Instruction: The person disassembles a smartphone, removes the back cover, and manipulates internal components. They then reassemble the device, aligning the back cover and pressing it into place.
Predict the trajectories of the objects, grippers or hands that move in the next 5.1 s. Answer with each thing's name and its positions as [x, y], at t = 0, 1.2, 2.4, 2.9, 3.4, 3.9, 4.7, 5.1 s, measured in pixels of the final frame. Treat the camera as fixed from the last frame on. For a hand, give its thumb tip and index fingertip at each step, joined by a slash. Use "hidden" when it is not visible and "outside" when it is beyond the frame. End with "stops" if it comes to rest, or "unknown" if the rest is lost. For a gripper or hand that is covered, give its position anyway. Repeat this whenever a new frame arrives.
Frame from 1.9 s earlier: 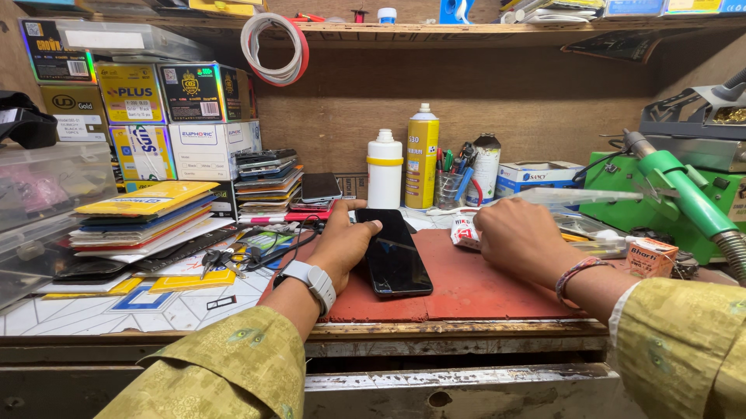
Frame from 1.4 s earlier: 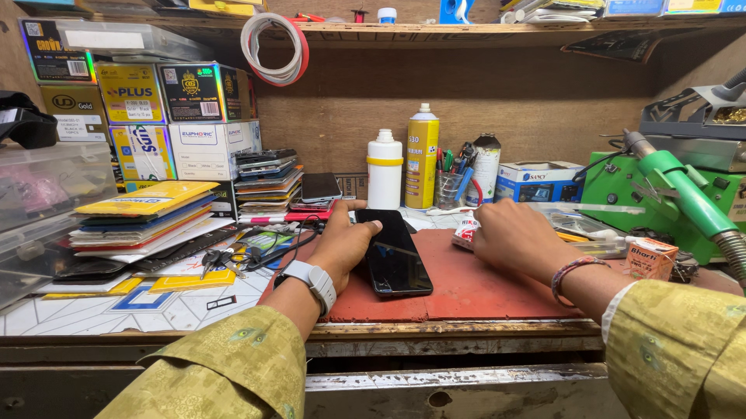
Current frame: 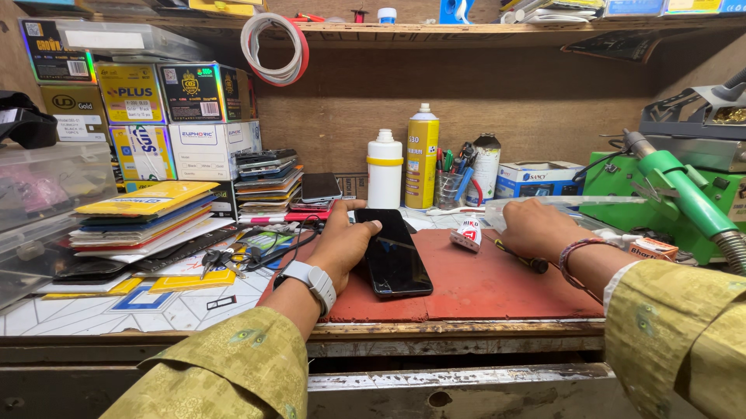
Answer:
clear plastic tool case: [574, 225] [549, 231] [563, 234] stops
thin metal pry tool: hidden hidden hidden hidden [541, 214] [512, 210] [451, 203] [438, 237]
right hand: [498, 234]/[516, 227] [554, 239]/[546, 228] [550, 235]/[547, 228] [551, 236]/[548, 228] [541, 228]/[534, 221] [489, 215]/[481, 204] [453, 202]/[439, 202] [427, 220]/[424, 224]

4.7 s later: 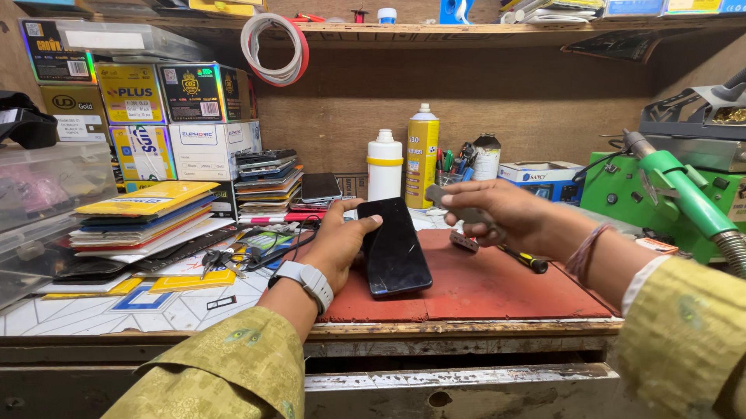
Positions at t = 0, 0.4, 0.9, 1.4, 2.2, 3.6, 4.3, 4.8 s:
black smartphone: [393, 246] [384, 243] [383, 246] [379, 243] [366, 234] [386, 212] [366, 228] [366, 228]
thin metal pry tool: [449, 201] [436, 235] [436, 239] [436, 233] [403, 227] [457, 228] [413, 222] [401, 228]
left hand: [377, 219]/[365, 202] [371, 214]/[363, 200] [374, 215]/[366, 199] [369, 212]/[366, 200] [355, 214]/[360, 212] [377, 174]/[378, 181] [374, 180]/[380, 205] [378, 177]/[390, 204]
right hand: [450, 201]/[437, 200] [425, 218]/[422, 222] [426, 228]/[419, 220] [430, 222]/[423, 215] [409, 240]/[404, 233] [459, 183]/[423, 213] [421, 222]/[419, 219] [418, 232]/[411, 227]

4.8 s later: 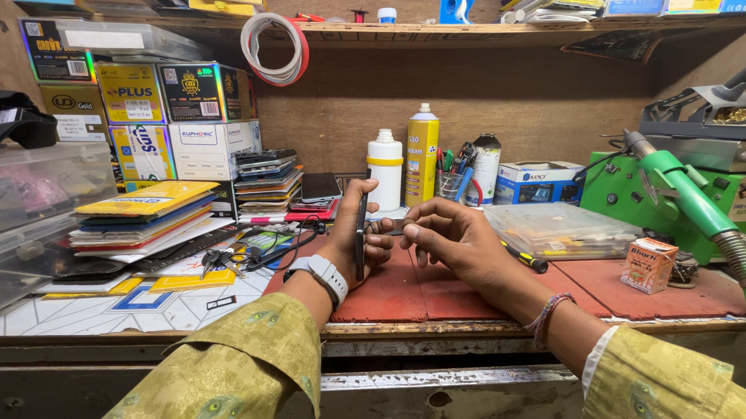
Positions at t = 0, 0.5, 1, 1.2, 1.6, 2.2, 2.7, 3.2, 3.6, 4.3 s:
black smartphone: [361, 227] [378, 230] [392, 233] [406, 251] [412, 247] [418, 208] [413, 204] stops
thin metal pry tool: [396, 227] [401, 216] [462, 196] [465, 199] [478, 201] [492, 201] [487, 203] [484, 203] stops
left hand: [373, 176]/[386, 203] [394, 175]/[403, 204] [408, 186]/[411, 226] [424, 206]/[431, 228] [407, 205]/[417, 210] [390, 209]/[392, 206] [382, 205]/[384, 200] [388, 211]/[384, 199] [391, 215]/[385, 195] [389, 212]/[383, 192]
right hand: [413, 231]/[406, 226] [419, 230]/[409, 218] [440, 205]/[433, 195] [439, 201]/[431, 212] [451, 213]/[453, 221] [458, 214]/[463, 220] [451, 219]/[456, 222] [447, 220]/[452, 219] [446, 220]/[448, 218] [444, 222]/[444, 220]

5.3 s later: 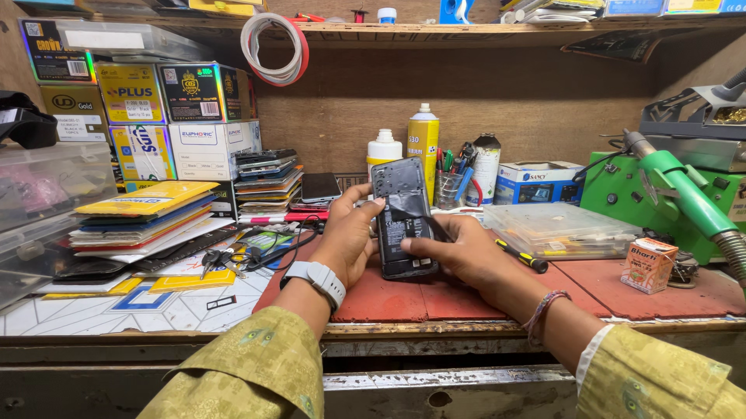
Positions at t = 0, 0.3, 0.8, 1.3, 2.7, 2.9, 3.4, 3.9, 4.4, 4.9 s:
black smartphone: [404, 219] [403, 226] [406, 229] [405, 229] [399, 230] [401, 232] [402, 232] [394, 232] [399, 243] [410, 238]
thin metal pry tool: hidden hidden [435, 213] [440, 210] [438, 206] [437, 204] [436, 205] [449, 207] stops
left hand: [380, 201]/[382, 187] [383, 202]/[384, 190] [403, 215]/[383, 183] [402, 215]/[391, 186] [397, 210]/[410, 200] [419, 208]/[419, 215] [422, 213]/[429, 218] [419, 207]/[413, 229] [413, 224]/[420, 216] [406, 218]/[415, 209]
right hand: [407, 243]/[409, 239] [446, 207]/[431, 219] [437, 217]/[438, 210] [442, 218]/[444, 202] [437, 213]/[440, 199] [436, 212]/[440, 199] [436, 213]/[438, 199] [448, 224]/[445, 205] [454, 216]/[453, 208] [460, 217]/[455, 201]

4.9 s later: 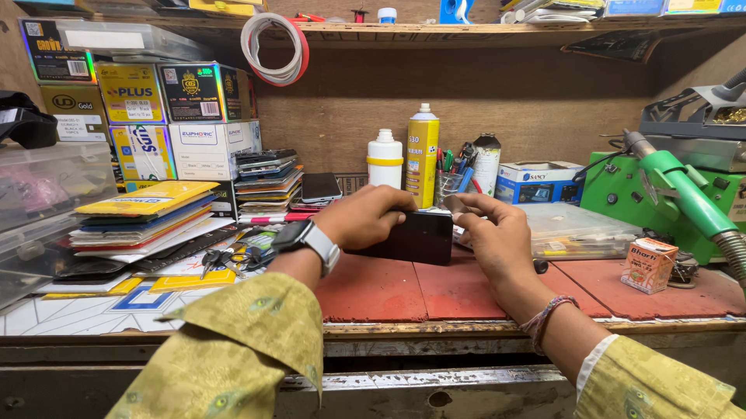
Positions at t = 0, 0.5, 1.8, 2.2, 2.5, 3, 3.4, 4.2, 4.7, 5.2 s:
black smartphone: [408, 239] [414, 237] [413, 237] [413, 236] [413, 236] [413, 236] [413, 237] [419, 237] [423, 227] [423, 212]
thin metal pry tool: [452, 205] [451, 206] [454, 208] [453, 210] [449, 210] [448, 210] [447, 209] [456, 203] [461, 200] [465, 187]
left hand: [404, 218]/[413, 210] [417, 221]/[412, 212] [417, 220]/[413, 212] [417, 221]/[414, 214] [417, 221]/[413, 214] [417, 222]/[413, 214] [417, 221]/[413, 215] [419, 226]/[414, 216] [423, 218]/[416, 208] [419, 205]/[410, 191]
right hand: [459, 217]/[453, 201] [462, 219]/[457, 201] [458, 217]/[457, 206] [462, 219]/[456, 206] [463, 219]/[456, 206] [460, 218]/[451, 208] [462, 221]/[450, 207] [456, 224]/[448, 209] [464, 209]/[457, 203] [473, 190]/[465, 202]

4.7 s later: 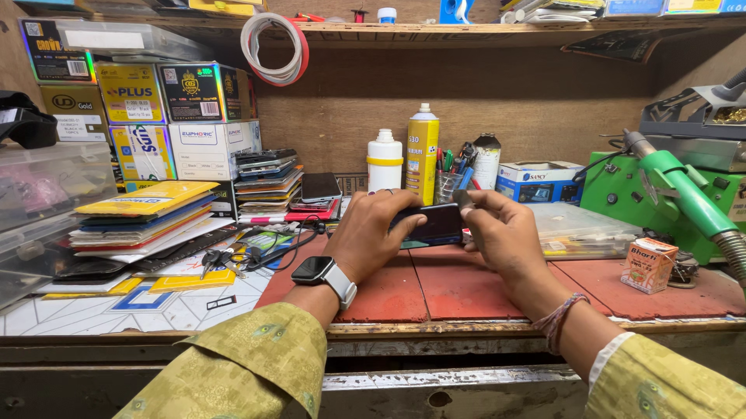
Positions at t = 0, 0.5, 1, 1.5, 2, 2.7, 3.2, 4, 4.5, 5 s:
black smartphone: [424, 227] [424, 213] [426, 212] [422, 204] [414, 212] [388, 210] [403, 245] [410, 247] [418, 241] [407, 247]
thin metal pry tool: [463, 200] [466, 187] [467, 181] [485, 204] [473, 197] [456, 187] [458, 197] [451, 211] [444, 216] hidden
left hand: [424, 219]/[418, 208] [420, 205]/[411, 191] [425, 206]/[414, 195] [422, 206]/[421, 180] [414, 207]/[412, 186] [376, 179]/[371, 158] [433, 201]/[426, 217] [420, 251]/[432, 228] [428, 246]/[420, 231] [418, 264]/[428, 250]
right hand: [466, 209]/[458, 203] [475, 191]/[466, 202] [473, 186]/[462, 208] [500, 177]/[471, 199] [469, 186]/[454, 208] [457, 198]/[457, 191] [458, 205]/[458, 202] [456, 215]/[452, 213] [451, 221]/[442, 210] [452, 248]/[436, 240]

